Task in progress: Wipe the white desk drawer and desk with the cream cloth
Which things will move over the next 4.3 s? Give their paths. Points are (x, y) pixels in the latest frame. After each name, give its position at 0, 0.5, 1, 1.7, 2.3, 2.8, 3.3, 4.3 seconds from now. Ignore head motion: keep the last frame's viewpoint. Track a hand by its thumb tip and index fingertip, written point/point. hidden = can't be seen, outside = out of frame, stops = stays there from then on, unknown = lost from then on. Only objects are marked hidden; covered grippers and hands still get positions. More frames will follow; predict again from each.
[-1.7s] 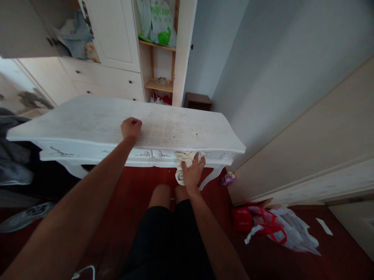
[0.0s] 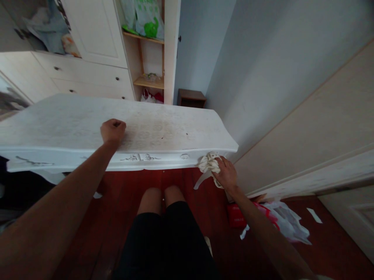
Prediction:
cream cloth: (210, 166) (198, 171) (180, 178) (195, 128) (186, 124) (193, 127) stops
left hand: (123, 125)/(123, 124) (124, 125)/(124, 125) (123, 125)/(125, 125) (123, 124)/(126, 125) (123, 125)/(125, 126) (123, 124)/(124, 126) (121, 125)/(122, 125) (172, 160)/(178, 163)
right hand: (214, 169)/(214, 158) (198, 167)/(202, 158) (179, 173)/(182, 166) (196, 132)/(204, 115) (188, 131)/(189, 117) (224, 118)/(222, 122) (218, 120)/(219, 126) (222, 118)/(219, 127)

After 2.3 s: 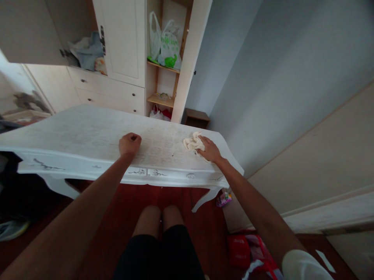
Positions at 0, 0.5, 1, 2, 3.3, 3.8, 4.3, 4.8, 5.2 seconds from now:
white desk drawer: (188, 176) (188, 176) (188, 176) (187, 177) (188, 209) (190, 219) (194, 232) (198, 249) (198, 249)
left hand: (139, 138)/(140, 139) (139, 138)/(139, 140) (137, 138)/(137, 138) (179, 178)/(184, 181) (192, 209)/(197, 215) unknown
right hand: (196, 150)/(198, 137) (231, 142)/(228, 145) (226, 143)/(225, 149) (230, 142)/(225, 150) (229, 144)/(225, 150) (228, 146)/(224, 152) stops

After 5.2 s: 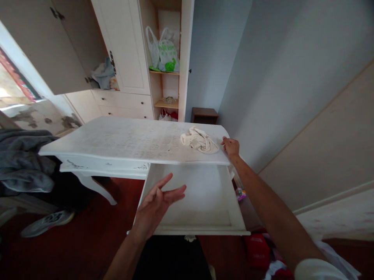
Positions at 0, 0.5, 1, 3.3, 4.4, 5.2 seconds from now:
cream cloth: (198, 141) (198, 141) (194, 147) (210, 189) (163, 189) (165, 203)
left hand: (163, 187)/(170, 176) (206, 153)/(206, 129) (204, 152)/(201, 139) (220, 187)/(220, 178) (168, 178)/(171, 173) (165, 184)/(165, 176)

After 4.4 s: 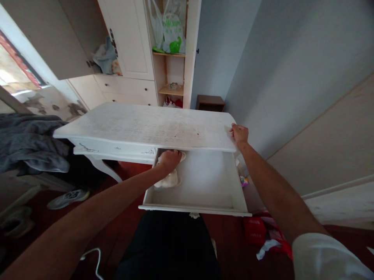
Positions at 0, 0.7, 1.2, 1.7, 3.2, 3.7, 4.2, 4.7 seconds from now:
cream cloth: (169, 173) (171, 185) (163, 180) (154, 198) (229, 203) (205, 201) (199, 197) (199, 191)
left hand: (174, 162)/(177, 159) (171, 168)/(170, 162) (160, 160)/(158, 147) (146, 189)/(151, 172) (239, 201)/(245, 196) (215, 204)/(213, 200) (204, 210)/(211, 175) (199, 190)/(206, 181)

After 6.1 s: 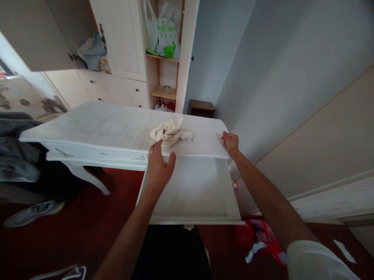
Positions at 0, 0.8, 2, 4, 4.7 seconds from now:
cream cloth: (169, 132) (169, 132) (169, 132) (168, 141) (167, 169)
white desk drawer: (189, 222) (189, 222) (191, 188) (187, 161) (187, 161)
left hand: (173, 153)/(165, 140) (186, 225)/(188, 228) (194, 188)/(196, 197) (171, 141)/(169, 132) (172, 166)/(165, 163)

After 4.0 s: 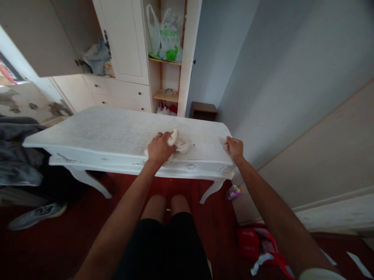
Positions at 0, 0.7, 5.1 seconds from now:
cream cloth: (169, 145) (169, 174) (181, 131)
left hand: (172, 146)/(170, 136) (173, 171)/(166, 168) (183, 118)/(178, 113)

